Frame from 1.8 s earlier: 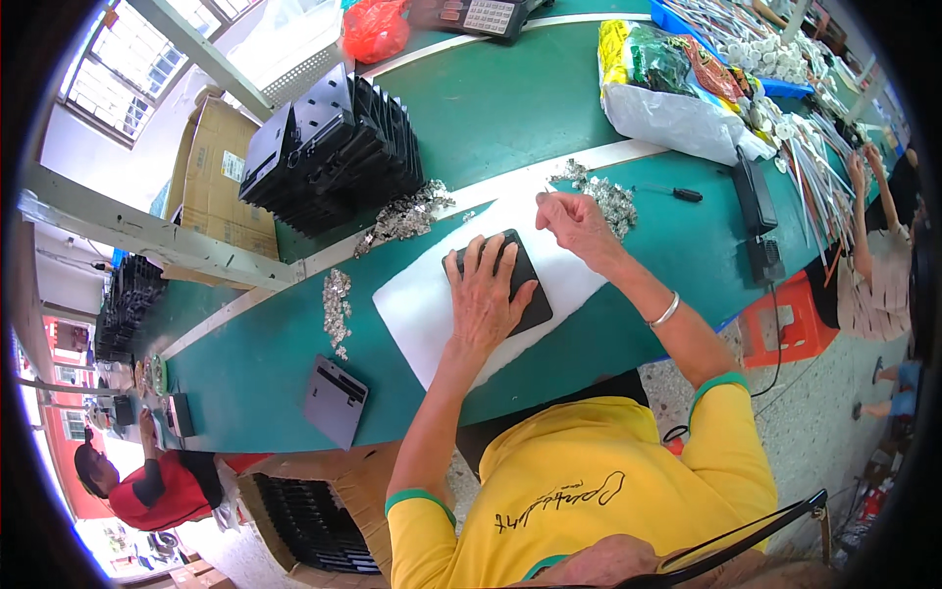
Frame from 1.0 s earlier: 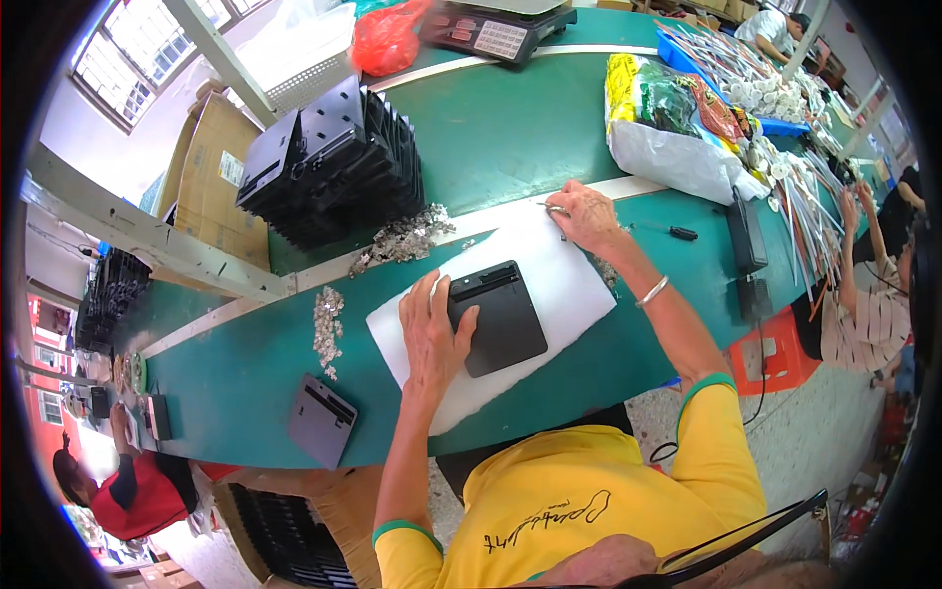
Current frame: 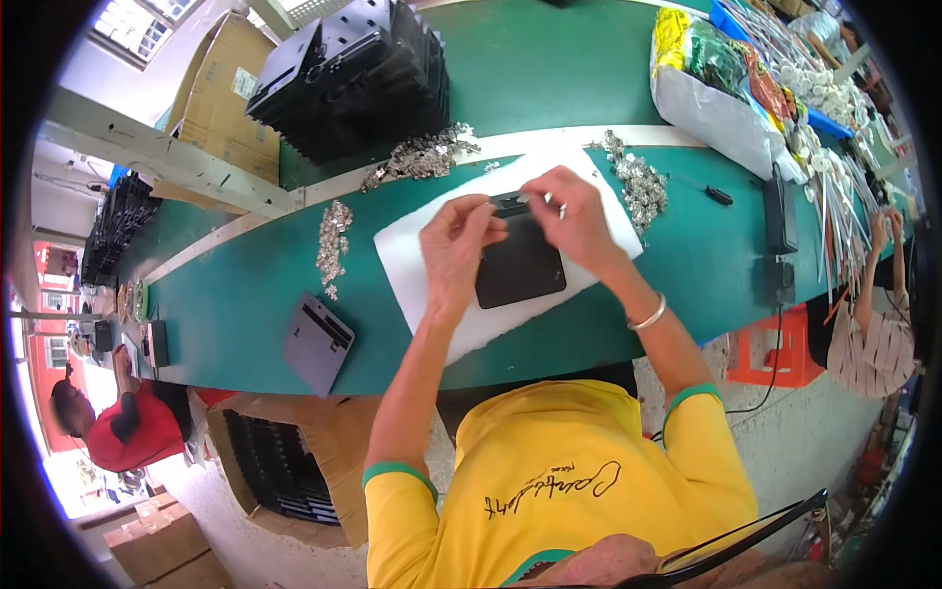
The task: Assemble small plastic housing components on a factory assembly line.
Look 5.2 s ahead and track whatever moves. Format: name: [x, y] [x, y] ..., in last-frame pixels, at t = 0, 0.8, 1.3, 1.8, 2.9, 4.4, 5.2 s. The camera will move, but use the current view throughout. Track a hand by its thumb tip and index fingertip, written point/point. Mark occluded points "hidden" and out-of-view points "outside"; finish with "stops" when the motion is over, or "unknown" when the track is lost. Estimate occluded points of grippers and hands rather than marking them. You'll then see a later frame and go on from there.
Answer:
small screwdriver: [539, 199] [570, 311] [557, 285] [540, 251] [517, 198] [505, 196] [553, 226]
small metal clip: hidden [475, 307] [540, 283] [521, 249] [502, 206] hidden hidden
left hand: [487, 211]/[490, 204] [493, 277]/[499, 259] [536, 281]/[542, 267] [519, 259]/[518, 243] [502, 248]/[495, 210] [508, 245]/[498, 206] [352, 246]/[344, 243]
right hand: [540, 198]/[538, 192] [569, 316]/[570, 306] [554, 284]/[549, 274] [536, 261]/[537, 251] [521, 207]/[518, 201] [514, 204]/[516, 205] [535, 229]/[537, 227]

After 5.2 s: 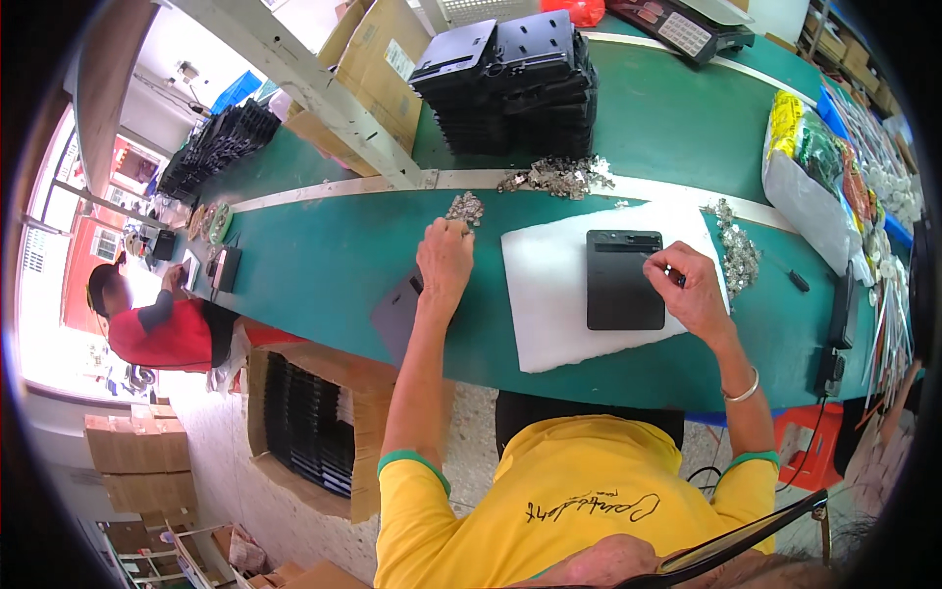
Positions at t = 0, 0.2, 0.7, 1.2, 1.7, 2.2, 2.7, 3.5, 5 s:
small screwdriver: [665, 269] [674, 276] [681, 288] [682, 288] [616, 275] [616, 293] [629, 279] [632, 262] [611, 229]
small metal clip: hidden hidden hidden hidden [577, 274] [602, 285] [609, 277] [606, 259] hidden
left hand: [470, 236]/[462, 231] [473, 230]/[465, 229] [477, 220]/[473, 216] [473, 221]/[473, 215] [566, 272]/[570, 275] [601, 284]/[601, 288] [604, 277]/[612, 275] [596, 271]/[599, 263] [598, 269]/[588, 252]
right hand: [651, 268]/[651, 267] [660, 277]/[660, 275] [667, 287]/[666, 286] [665, 285]/[666, 285] [600, 280]/[601, 267] [612, 295]/[612, 280] [618, 281]/[618, 268] [613, 262]/[613, 267] [613, 245]/[621, 249]

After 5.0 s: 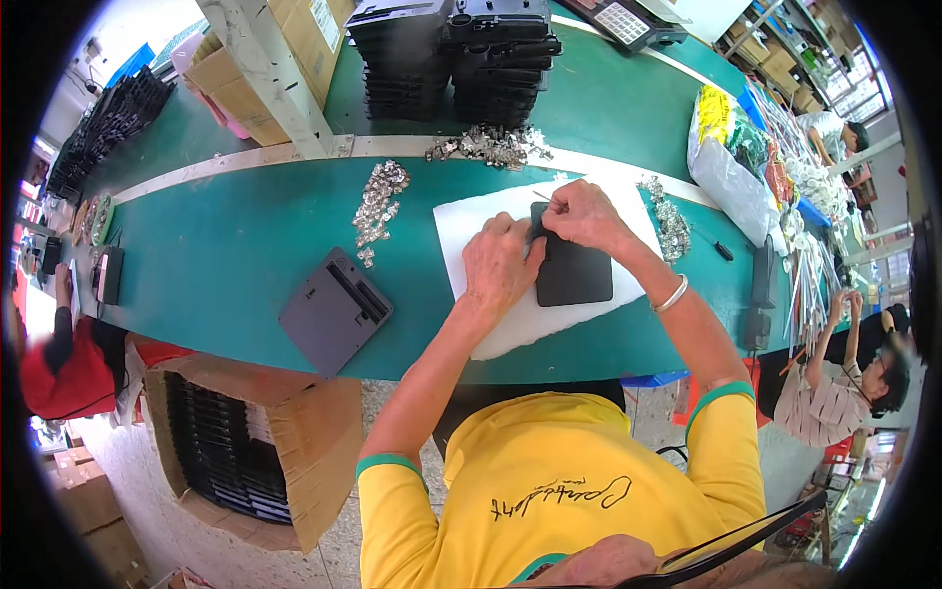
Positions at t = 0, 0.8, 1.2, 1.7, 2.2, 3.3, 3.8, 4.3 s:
black plastic housing: [570, 256] [570, 258] [560, 254] [550, 258] [546, 259] [552, 261] stops
small screwdriver: [548, 202] [560, 200] [568, 225] [544, 226] [540, 223] hidden [575, 224] [554, 224]
left hand: [536, 244]/[525, 227] [534, 245]/[523, 226] [520, 221]/[504, 207] [516, 218]/[507, 214] [516, 219]/[506, 214] [518, 215]/[515, 204] [521, 215]/[508, 202] [516, 220]/[508, 207]
right hand: [551, 218]/[557, 223] [544, 217]/[558, 221] [585, 235]/[578, 231] [560, 236]/[552, 232] [554, 235]/[556, 239] [534, 235]/[541, 238] [593, 242]/[594, 239] [577, 237]/[568, 228]

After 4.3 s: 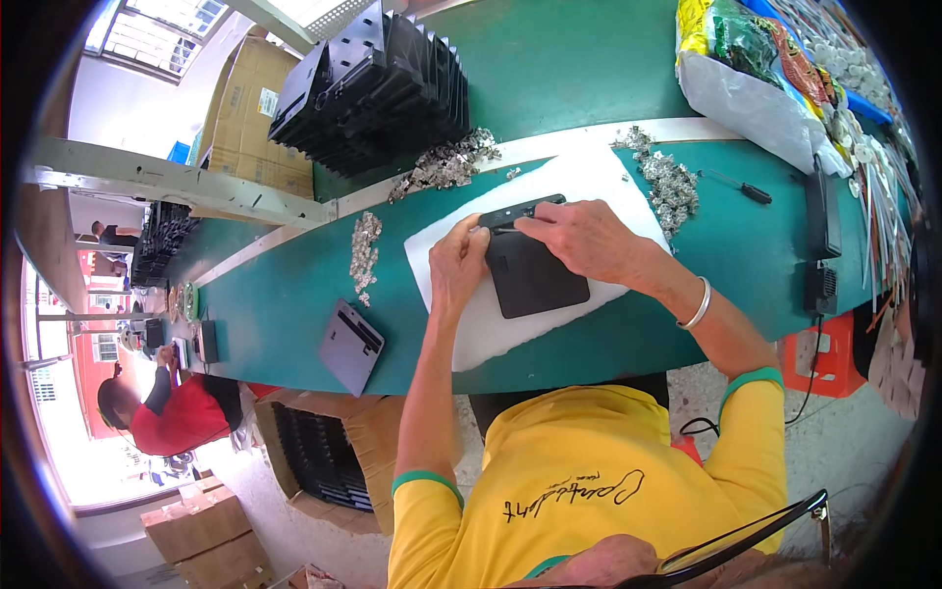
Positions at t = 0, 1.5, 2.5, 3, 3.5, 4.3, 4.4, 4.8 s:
small screwdriver: [512, 228] hidden [602, 215] [550, 213] [543, 212] [539, 211] stops
left hand: [484, 231]/[481, 217] [486, 228]/[485, 219] [496, 217]/[485, 205] [510, 220]/[488, 203] [511, 220]/[489, 206] [518, 219]/[505, 207] stops
right hand: [543, 234]/[530, 227] [513, 240]/[520, 242] [598, 215]/[588, 209] [568, 218]/[558, 213] [561, 216]/[553, 213] [550, 212]/[554, 211] [548, 212]/[553, 210] [554, 213]/[563, 214]

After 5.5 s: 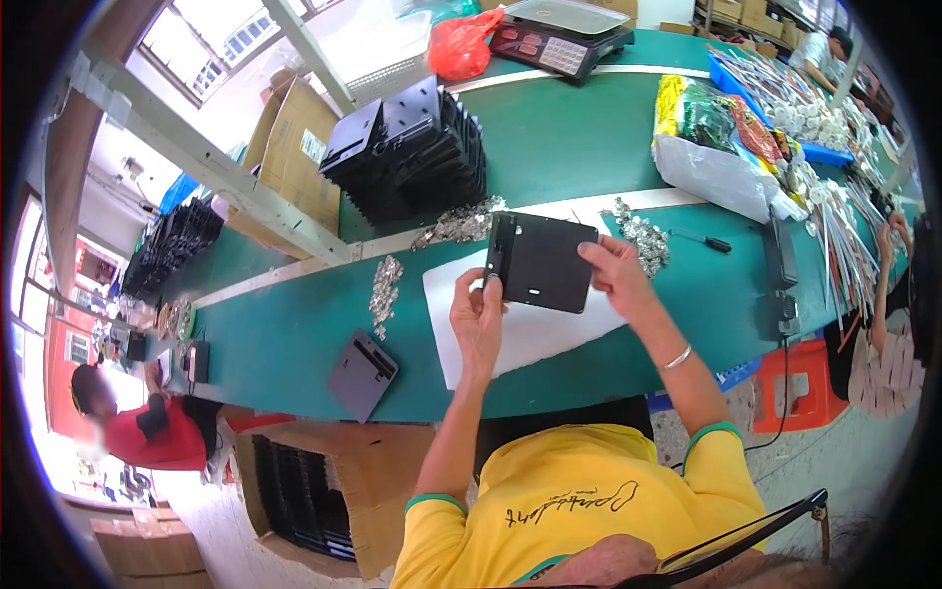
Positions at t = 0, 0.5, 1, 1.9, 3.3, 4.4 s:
black plastic housing: [540, 262] [529, 274] [521, 282] [525, 285] [545, 271] [544, 267]
small screwdriver: [544, 225] [548, 199] [514, 302] [509, 308] [520, 291] hidden
left hand: [491, 279]/[487, 272] [498, 287]/[504, 276] [484, 294]/[483, 287] [492, 315]/[488, 298] [505, 302]/[504, 284] [505, 298]/[504, 284]
right hand: [580, 249]/[587, 257] [536, 217]/[542, 219] [531, 305]/[529, 303] [533, 311]/[523, 307] [541, 296]/[539, 297] [532, 294]/[536, 296]

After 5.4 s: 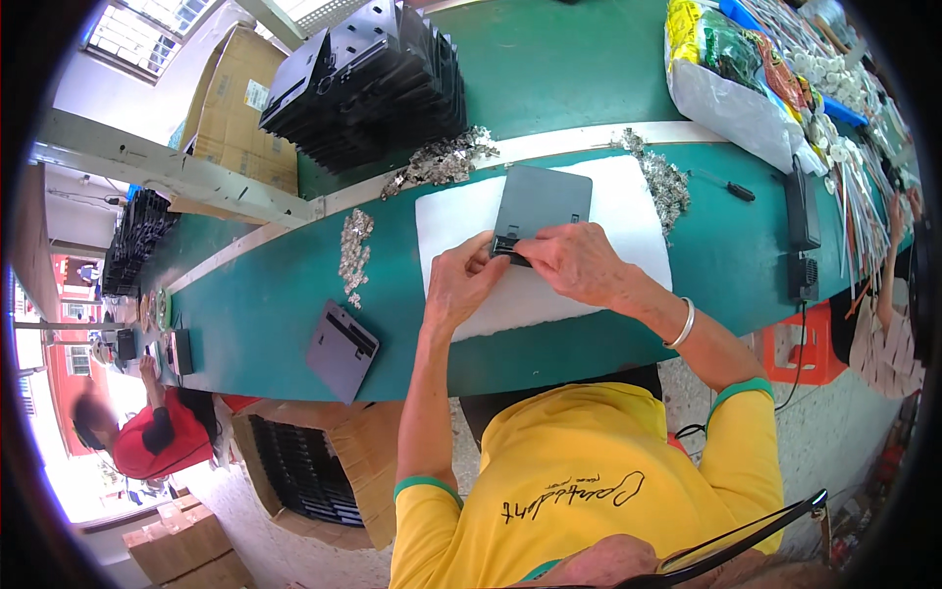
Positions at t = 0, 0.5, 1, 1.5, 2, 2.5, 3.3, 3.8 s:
right hand: [535, 256]/[533, 257] [534, 260]/[530, 259] [519, 268]/[530, 270] [544, 252]/[542, 256] [542, 259]/[528, 254] [540, 267]/[536, 261] [527, 258]/[533, 261] [527, 252]/[532, 254]

